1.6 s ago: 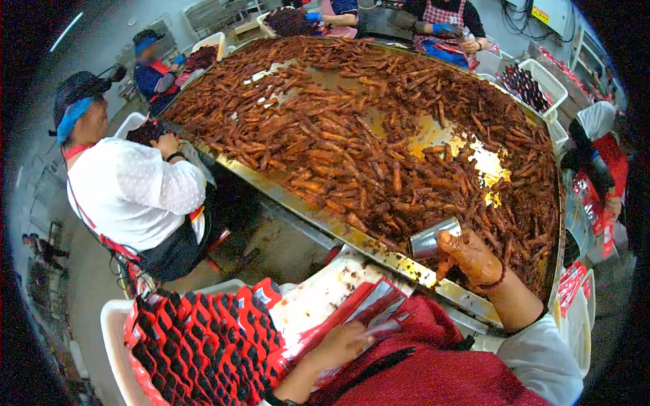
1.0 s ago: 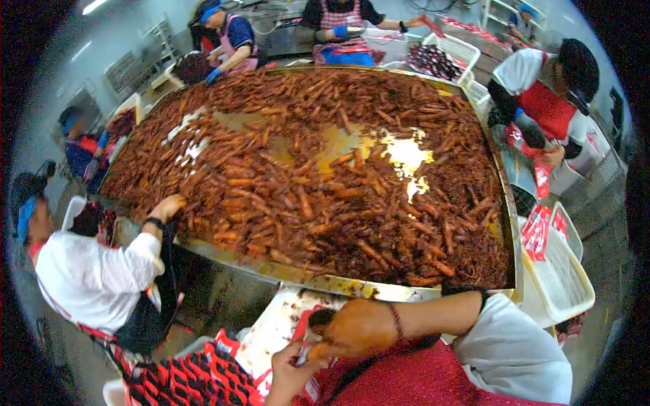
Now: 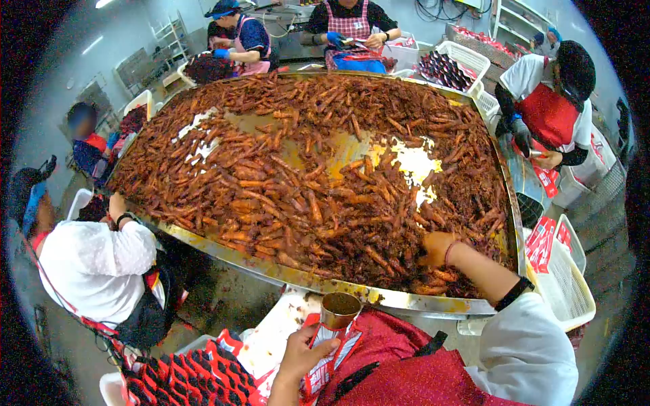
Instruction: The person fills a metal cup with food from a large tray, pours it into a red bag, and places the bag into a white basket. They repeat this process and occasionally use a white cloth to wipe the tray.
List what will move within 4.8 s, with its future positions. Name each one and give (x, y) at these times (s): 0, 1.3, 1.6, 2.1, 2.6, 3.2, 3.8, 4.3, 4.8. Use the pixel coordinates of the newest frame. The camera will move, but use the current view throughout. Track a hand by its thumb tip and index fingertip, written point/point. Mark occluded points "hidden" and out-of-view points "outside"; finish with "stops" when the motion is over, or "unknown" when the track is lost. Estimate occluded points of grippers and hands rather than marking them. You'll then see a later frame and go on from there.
metal funnel cup: (339, 312) (254, 389) (272, 337) (318, 282) (337, 283) (344, 336) (340, 330) (354, 319) (385, 285)
red snack bag: (323, 357) outside outside hidden hidden hidden hidden hidden hidden
red snack bag: hidden (327, 353) (327, 353) (327, 353) (331, 354) (312, 379) (320, 372) (327, 363) (347, 334)
sauced food piece: hidden hidden hidden hidden hidden hidden hidden (444, 253) (395, 255)
left hand: (336, 341)/(332, 333) outside outside (309, 363)/(288, 352) (322, 367)/(314, 366) (332, 368)/(328, 348) (335, 360)/(331, 342) (348, 349)/(343, 332) (372, 322)/(370, 301)
right hand: (421, 261)/(428, 246) outside/(254, 398) (277, 352)/(273, 342) (326, 292)/(330, 296) (340, 283)/(338, 288) (345, 366)/(357, 348) (452, 275)/(456, 270) (451, 262)/(451, 255) (409, 256)/(398, 251)

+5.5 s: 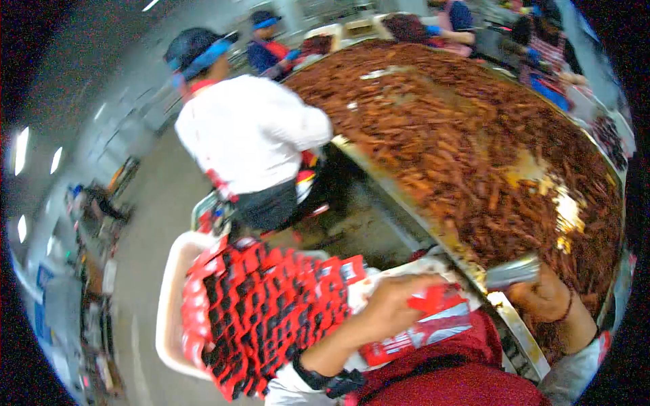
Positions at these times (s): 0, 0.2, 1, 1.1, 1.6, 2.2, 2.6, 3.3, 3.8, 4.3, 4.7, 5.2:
metal funnel cup: (512, 273) (520, 251) (557, 248) (556, 250) (509, 288) (470, 315) (477, 299) (480, 296) (480, 289) (493, 290) (502, 290) (503, 254)
red snack bag: (432, 301) (202, 302) hidden hidden hidden hidden hidden hidden hidden hidden hidden hidden
red snack bag: hidden (412, 333) (434, 317) (440, 323) (447, 311) (454, 338) (460, 330) (456, 328) (466, 318) (461, 319) (447, 322) (201, 300)
sauced food piece: hidden hidden hidden hidden hidden hidden hidden hidden (557, 270) (566, 243) hidden hidden
left hand: (419, 312)/(440, 282) (212, 321)/(210, 309) (434, 311)/(428, 308) (434, 318)/(431, 315) (449, 319)/(443, 307) (457, 340)/(465, 319) (469, 323)/(468, 309) (472, 319)/(468, 312) (472, 310)/(471, 302) (482, 310)/(477, 304) (480, 321)/(482, 300) (217, 313)/(216, 303)
right hand: (504, 296)/(497, 290) (522, 263)/(511, 260) (559, 253)/(548, 259) (557, 254)/(545, 260) (525, 276)/(505, 287) (524, 319)/(517, 305) (534, 325)/(537, 324) (562, 264)/(566, 261) (552, 272)/(558, 257) (579, 252)/(575, 241) (521, 317)/(514, 290) (508, 259)/(495, 249)

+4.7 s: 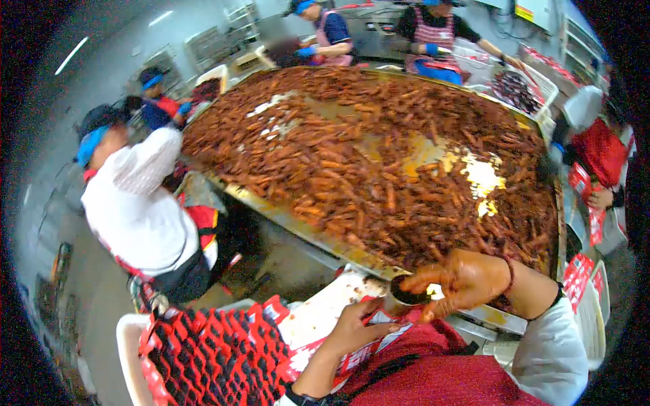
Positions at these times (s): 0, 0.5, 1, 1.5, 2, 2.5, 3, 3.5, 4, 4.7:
metal funnel cup: (405, 295) (389, 263) (419, 190) (430, 231) (414, 285) (434, 275) (405, 316) (385, 302) (427, 264) (373, 267)
red snack bag: (361, 340) (141, 371) hidden hidden hidden hidden hidden hidden hidden hidden
red snack bag: hidden (360, 347) (360, 347) (368, 341) (356, 331) (365, 328) (353, 359) (362, 347) (387, 320) (138, 364)
sauced food piece: hidden hidden hidden hidden hidden hidden hidden (483, 262) (433, 249) hidden
left hand: (397, 327)/(395, 307) (155, 382)/(151, 374) (311, 362)/(293, 339) (369, 338)/(365, 328) (364, 328)/(354, 323) (377, 330)/(370, 318) (383, 348)/(383, 333) (386, 327)/(384, 313) (423, 297)/(418, 279) (144, 370)/(143, 363)
right hand: (426, 322)/(414, 294) (392, 269)/(382, 259) (448, 169)/(416, 176) (449, 211)/(424, 223) (426, 269)/(410, 293) (442, 268)/(429, 293) (418, 326)/(412, 315) (489, 266)/(487, 264) (453, 266)/(448, 235) (378, 278)/(368, 275)

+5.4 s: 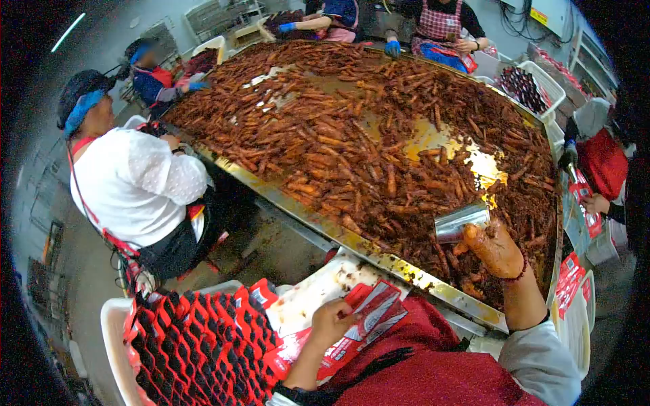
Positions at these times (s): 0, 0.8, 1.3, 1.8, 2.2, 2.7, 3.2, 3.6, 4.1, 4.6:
metal funnel cup: (461, 222) (411, 282) (356, 301) (389, 271) (385, 279) (376, 277) (434, 228) (496, 259) (515, 298) (506, 280)
red snack bag: (355, 320) (363, 314) (345, 344) (360, 318) (357, 304) (99, 369) hidden hidden hidden hidden
stack of red snack bags: (345, 333) (345, 333) (345, 333) (345, 333) (345, 333) (345, 333) (345, 333) (355, 334) (372, 349) (375, 346)
left hand: (358, 321)/(351, 305) (370, 325)/(358, 312) (356, 329)/(353, 314) (383, 299)/(378, 290) (381, 305)/(373, 280) (146, 368)/(145, 355) (154, 371)/(119, 351) (358, 336)/(339, 305) (367, 367)/(364, 344) (367, 354)/(372, 327)
right hand: (467, 228)/(455, 234) (406, 302)/(400, 305) (438, 244)/(435, 227) (449, 206)/(461, 199) (412, 292)/(400, 269) (379, 299)/(370, 281) (442, 226)/(430, 230) (512, 254)/(501, 254) (527, 287)/(520, 290) (519, 272)/(512, 272)

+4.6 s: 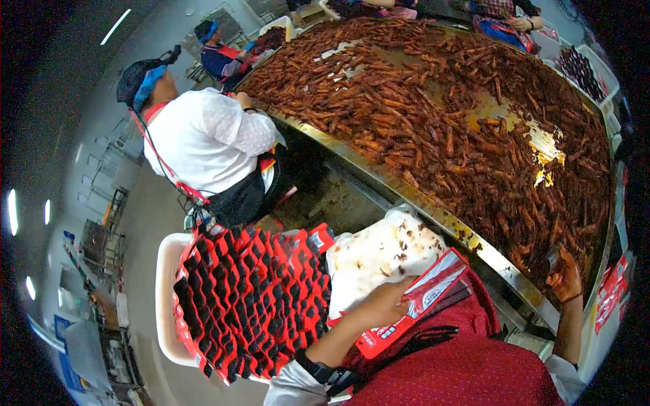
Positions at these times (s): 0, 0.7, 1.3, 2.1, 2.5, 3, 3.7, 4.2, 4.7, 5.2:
metal funnel cup: (554, 260) (537, 253) (466, 193) (427, 220) (427, 216) (490, 179) (458, 154) (483, 151) (499, 166) (460, 203)
stack of red snack bags: (414, 302) (405, 293) (404, 287) stops
red snack bag: hidden (412, 292) (410, 251) (399, 268) (406, 262) (453, 220) (169, 227) hidden hidden hidden
red snack bag: hidden hidden hidden hidden hidden hidden (397, 288) (397, 288) (406, 274) (410, 252)
sauced food piece: hidden hidden hidden hidden (533, 203) (501, 145) hidden hidden hidden hidden
left hand: (403, 302)/(414, 275) (409, 315)/(401, 303) (419, 251)/(416, 241) (417, 257)/(421, 240) (424, 243)/(424, 229) (480, 208)/(477, 197) (179, 240)/(177, 227) (339, 274)/(330, 252) (410, 293)/(411, 283) (409, 257)/(401, 247)
right hand: (566, 253)/(560, 252) (554, 245)/(549, 237) (486, 187)/(476, 193) (466, 215)/(451, 196) (531, 206)/(532, 197) (516, 158)/(512, 146) (462, 149)/(457, 171) (487, 144)/(483, 164) (506, 156)/(497, 174) (465, 200)/(455, 225)

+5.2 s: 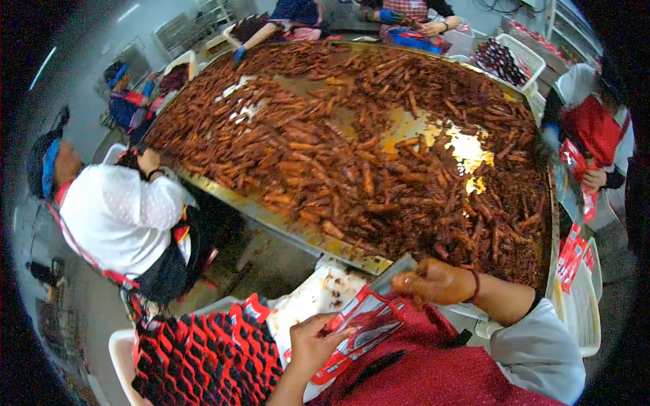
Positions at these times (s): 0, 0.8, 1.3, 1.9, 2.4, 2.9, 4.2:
metal funnel cup: (394, 277) (342, 282) (368, 301) (387, 233) (426, 222) (402, 259) (343, 272)
red snack bag: (350, 320) (334, 333) (342, 329) (130, 347) hidden hidden hidden
red snack bag: hidden hidden hidden (316, 354) (349, 331) (328, 335) (307, 320)
left hand: (352, 328)/(340, 319) (346, 314)/(347, 303) (364, 329)/(359, 307) (126, 358)/(120, 351) (362, 330)/(352, 316) (347, 339)/(343, 338) (336, 304)/(332, 289)
right hand: (400, 280)/(393, 296) (430, 185)/(424, 175) (380, 309)/(381, 287) (394, 245)/(387, 249) (433, 220)/(430, 241) (414, 244)/(399, 262) (357, 204)/(351, 199)

